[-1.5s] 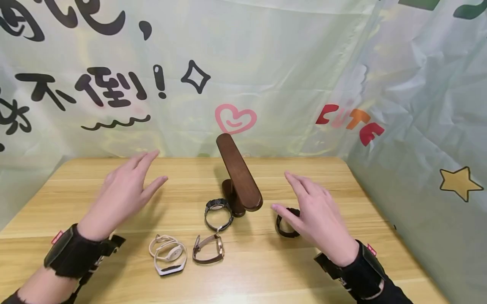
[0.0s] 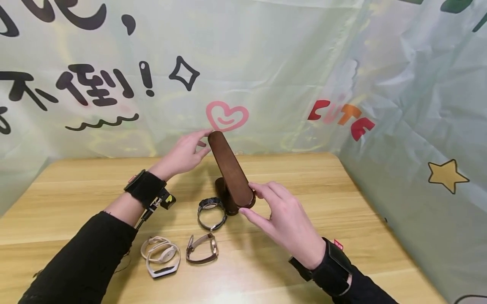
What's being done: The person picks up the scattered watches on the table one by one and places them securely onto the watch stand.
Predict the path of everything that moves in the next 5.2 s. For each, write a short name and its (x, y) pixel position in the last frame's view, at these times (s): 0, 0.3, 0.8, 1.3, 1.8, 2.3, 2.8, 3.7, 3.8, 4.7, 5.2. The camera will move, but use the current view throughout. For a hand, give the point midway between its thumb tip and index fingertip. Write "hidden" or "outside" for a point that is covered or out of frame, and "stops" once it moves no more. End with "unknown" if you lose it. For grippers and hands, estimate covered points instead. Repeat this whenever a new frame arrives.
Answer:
dark wooden T-shaped watch stand: (231, 170) (231, 170) (230, 169) (227, 168) (222, 168) (217, 167) (211, 167) (206, 164) stops
left hand: (214, 139) (215, 139) (210, 141) (201, 143) (189, 148) (178, 155) (168, 162) (160, 167) (161, 166) (160, 166) (155, 169)
right hand: (249, 200) (250, 200) (252, 197) (260, 190) (262, 182) (262, 176) (257, 169) (253, 162) (253, 162) (261, 161) (248, 193)

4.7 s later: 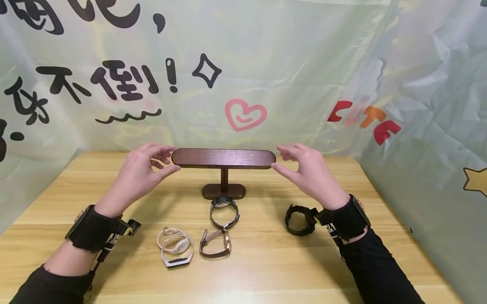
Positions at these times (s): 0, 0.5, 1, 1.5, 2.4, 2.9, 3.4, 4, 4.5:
black round-faced sports watch: (224, 212) (224, 212) (224, 212) (224, 212) (226, 209) (222, 205) (219, 200) stops
left hand: (180, 159) (175, 161) (194, 189) (202, 198) (204, 198) (207, 197) (211, 195) (214, 197) (218, 197)
right hand: (279, 159) (265, 190) (243, 205) (236, 207) (237, 205) (232, 196) (232, 190) stops

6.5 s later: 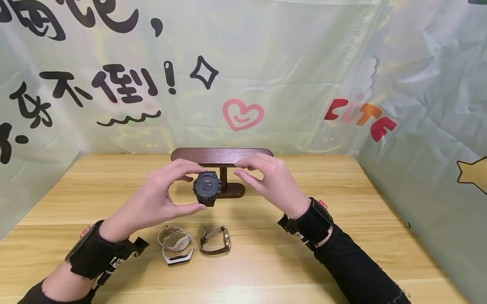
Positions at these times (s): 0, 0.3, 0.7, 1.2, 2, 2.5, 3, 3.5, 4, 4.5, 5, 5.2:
black round-faced sports watch: (207, 187) (195, 176) (185, 169) (169, 158) (158, 155) (161, 156) (165, 156) (175, 158) (183, 159) (195, 159) (203, 159) (207, 158)
left hand: (209, 192) (196, 180) (184, 171) (168, 162) (159, 158) (162, 160) (166, 160) (176, 161) (185, 161) (195, 161) (204, 161) (208, 161)
right hand: (239, 172) (253, 159) (261, 157) (265, 158) stops

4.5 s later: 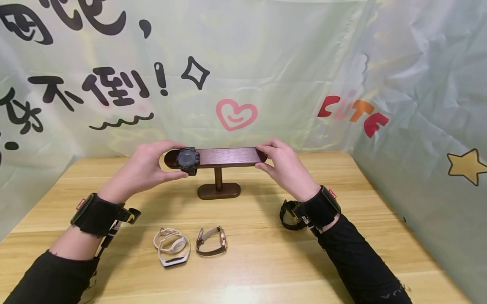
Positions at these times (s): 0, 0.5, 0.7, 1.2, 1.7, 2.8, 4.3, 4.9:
black round-faced sports watch: (188, 160) (197, 160) (200, 159) (207, 159) stops
left hand: (189, 162) (198, 162) (202, 162) (209, 162) (210, 161) (209, 162) (200, 197) (188, 225)
right hand: (260, 157) (260, 157) (260, 158) (260, 157) (260, 157) (258, 157) (246, 194) (240, 210)

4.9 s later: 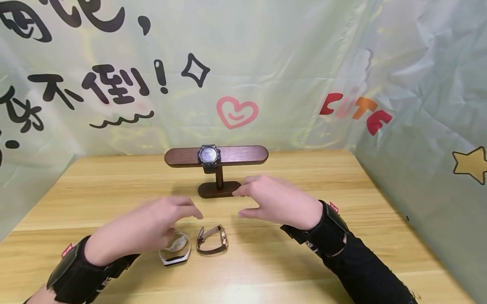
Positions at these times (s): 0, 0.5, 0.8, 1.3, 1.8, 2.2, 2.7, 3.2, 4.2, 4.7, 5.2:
white fitness band with black screen: (175, 252) (175, 252) (175, 252) (175, 252) (177, 252) (178, 251) (178, 251) (179, 247) (178, 236) (179, 225) (183, 218)
left hand: (188, 224) (183, 248) (182, 252) (179, 253) (181, 254) (181, 255) (180, 254) (181, 251) (187, 238) (189, 227) (192, 219)
right hand: (240, 209) (237, 216) (235, 222) (235, 224) (233, 226) (234, 227) (234, 227) (235, 227) (235, 224) (233, 224) (227, 221)

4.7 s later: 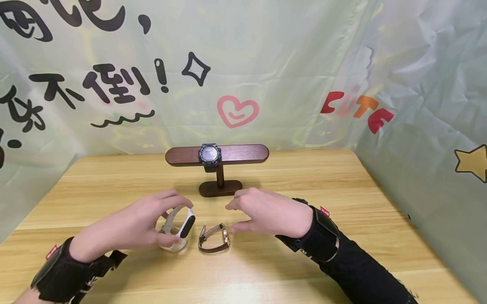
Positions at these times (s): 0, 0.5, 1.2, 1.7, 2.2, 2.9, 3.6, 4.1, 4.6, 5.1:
white fitness band with black screen: (180, 224) (184, 217) (191, 235) (191, 238) (193, 239) (197, 224) (198, 200) (197, 195) (199, 195) (202, 198)
left hand: (190, 226) (193, 218) (198, 236) (198, 240) (198, 242) (196, 224) (195, 201) (198, 195) (199, 198) (201, 202)
right hand: (234, 223) (228, 219) (213, 227) (210, 239) (211, 243) (215, 236) (212, 218) (208, 214) (211, 209) (206, 201)

